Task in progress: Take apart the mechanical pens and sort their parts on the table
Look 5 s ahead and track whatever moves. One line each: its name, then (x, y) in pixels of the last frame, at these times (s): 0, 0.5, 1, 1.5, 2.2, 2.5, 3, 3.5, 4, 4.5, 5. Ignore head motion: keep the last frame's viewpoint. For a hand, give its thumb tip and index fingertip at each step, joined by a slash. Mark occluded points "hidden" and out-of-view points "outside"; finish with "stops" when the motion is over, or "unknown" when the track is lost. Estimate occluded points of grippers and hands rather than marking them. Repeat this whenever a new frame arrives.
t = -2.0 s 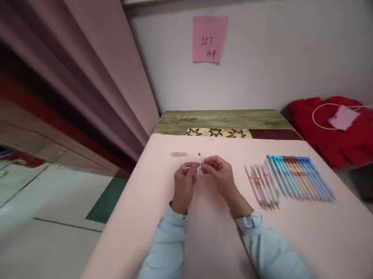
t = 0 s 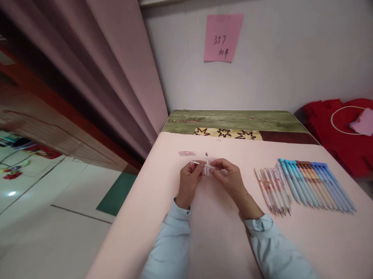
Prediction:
translucent pen barrel: (212, 167) (215, 161) (220, 161) (216, 163) (210, 167) (209, 166) (209, 166) (208, 166) (202, 163) (270, 185) hidden
thin white ink refill: (200, 164) (204, 159) (209, 159) (204, 162) hidden hidden hidden hidden hidden hidden hidden
pink pen top with clip: hidden hidden hidden (186, 160) (192, 161) (192, 160) (192, 160) (191, 160) (184, 157) (263, 169) hidden
left hand: (204, 163)/(203, 164) (203, 165)/(203, 164) (203, 166)/(203, 161) (193, 162)/(189, 162) (197, 162)/(197, 160) (196, 161)/(195, 161) (195, 161)/(195, 162) (196, 161)/(195, 162) (187, 158)/(187, 159) (278, 177)/(268, 169) (187, 159)/(185, 157)
right hand: (211, 169)/(212, 166) (220, 163)/(218, 161) (225, 162)/(224, 161) (218, 166)/(217, 164) (214, 164)/(212, 170) (214, 164)/(212, 171) (212, 167)/(212, 171) (209, 169)/(211, 170) (215, 163)/(213, 171) (216, 162)/(214, 168) (224, 159)/(224, 159)

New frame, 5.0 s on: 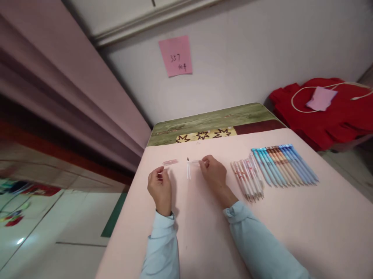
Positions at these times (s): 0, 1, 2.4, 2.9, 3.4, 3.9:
translucent pen barrel: (196, 164) (196, 164) (196, 163) (196, 163) (202, 161) (207, 159)
thin white ink refill: (189, 169) (189, 169) (185, 170) (185, 170) (181, 169) (181, 169)
left hand: (165, 170)/(164, 168) (173, 173)/(172, 172) (185, 176)/(183, 177) (188, 180)/(187, 181) (183, 176)/(183, 175) (185, 176)/(186, 176)
right hand: (202, 162)/(202, 162) (200, 169)/(201, 168) (200, 162)/(199, 160) (200, 161)/(200, 159) (206, 156)/(207, 157) (211, 153)/(212, 156)

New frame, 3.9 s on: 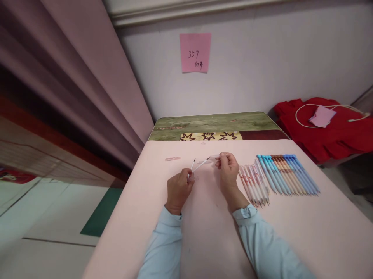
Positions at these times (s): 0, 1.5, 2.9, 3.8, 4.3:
translucent pen barrel: (214, 160) (201, 164) (191, 169) stops
thin white ink refill: (200, 165) (191, 162) hidden hidden hidden
left hand: (191, 175)/(191, 174) (182, 169)/(182, 172) (180, 166)/(180, 166) stops
right hand: (221, 154)/(220, 157) (207, 163)/(207, 162) (196, 170)/(197, 171) (196, 171)/(196, 172) (195, 172)/(197, 175)

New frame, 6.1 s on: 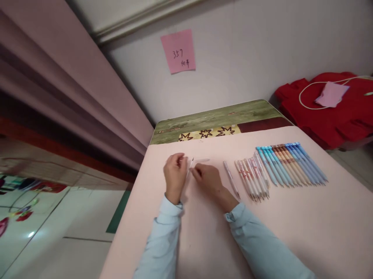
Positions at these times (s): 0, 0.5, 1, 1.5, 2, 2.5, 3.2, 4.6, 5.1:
translucent pen barrel: (202, 160) (202, 160) (199, 164) (200, 163) (199, 164) (191, 170) (192, 166) (196, 166) (192, 169)
thin white ink refill: (190, 167) (190, 169) (176, 163) (178, 168) (179, 169) (177, 170) (184, 164) hidden hidden
pink pen top with clip: (173, 161) (173, 161) (173, 161) (173, 161) (173, 161) (173, 161) hidden (175, 169) (177, 165)
left hand: (185, 160)/(186, 157) (189, 175)/(188, 174) (176, 170)/(176, 170) (170, 167)/(174, 167) (171, 167)/(174, 167) (177, 167)/(180, 167) (179, 169)/(175, 163) (178, 168)/(176, 167) (177, 166)/(179, 164)
right hand: (192, 169)/(194, 173) (204, 166)/(202, 159) (201, 165)/(203, 163) (200, 163)/(201, 162) (198, 165)/(200, 163) (193, 174)/(194, 170) (195, 168)/(197, 167) (199, 167)/(199, 166) (192, 172)/(196, 168)

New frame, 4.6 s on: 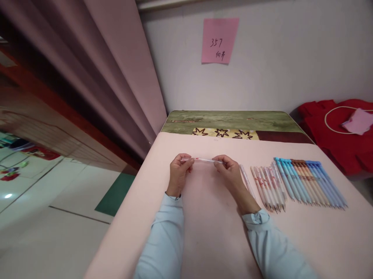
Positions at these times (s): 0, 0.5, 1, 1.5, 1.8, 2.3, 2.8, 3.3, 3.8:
pink pen top with clip: (189, 160) (192, 156) (192, 157) (192, 156) (192, 157) (192, 156) (199, 154) hidden hidden
left hand: (194, 159)/(190, 158) (194, 156)/(194, 155) (196, 157)/(196, 157) (195, 157)/(196, 157) (196, 157)/(196, 157) (196, 157)/(196, 157) (203, 157)/(201, 159) (252, 171)/(242, 174) (249, 181)/(239, 177)
right hand: (215, 163)/(214, 162) (208, 166)/(211, 164) (209, 163)/(209, 167) (208, 165)/(209, 165) (209, 164)/(208, 168) (210, 162)/(208, 172) (211, 172)/(208, 179) (183, 194)/(206, 194) (277, 170)/(270, 173)

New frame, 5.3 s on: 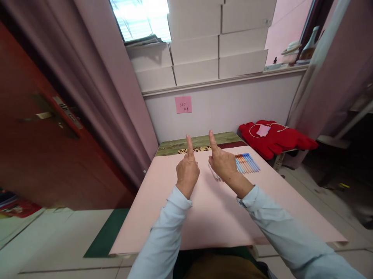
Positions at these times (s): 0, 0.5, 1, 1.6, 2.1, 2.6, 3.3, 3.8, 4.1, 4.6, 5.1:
bunch of pink-white pens: (216, 174) (216, 174) (216, 174) (215, 170) (194, 180) (196, 180) (198, 181) (201, 181) (198, 183) (199, 185) (199, 185)
left hand: (198, 164)/(188, 145) (191, 186)/(190, 182) (208, 179)/(204, 177) (215, 177)/(213, 173) (203, 189)/(203, 183) (187, 178)/(185, 173) (187, 178)/(187, 174) (192, 178)/(191, 174) (181, 178)/(183, 175) (185, 179)/(188, 177) (187, 180)/(188, 176)
right hand: (214, 156)/(212, 133) (234, 160)/(233, 163) (226, 165)/(232, 166) (212, 173)/(223, 167) (197, 186)/(200, 180) (202, 189)/(203, 174) (206, 169)/(207, 169) (213, 196)/(211, 196) (207, 192)/(206, 191) (214, 176)/(213, 174) (213, 178)/(212, 172)

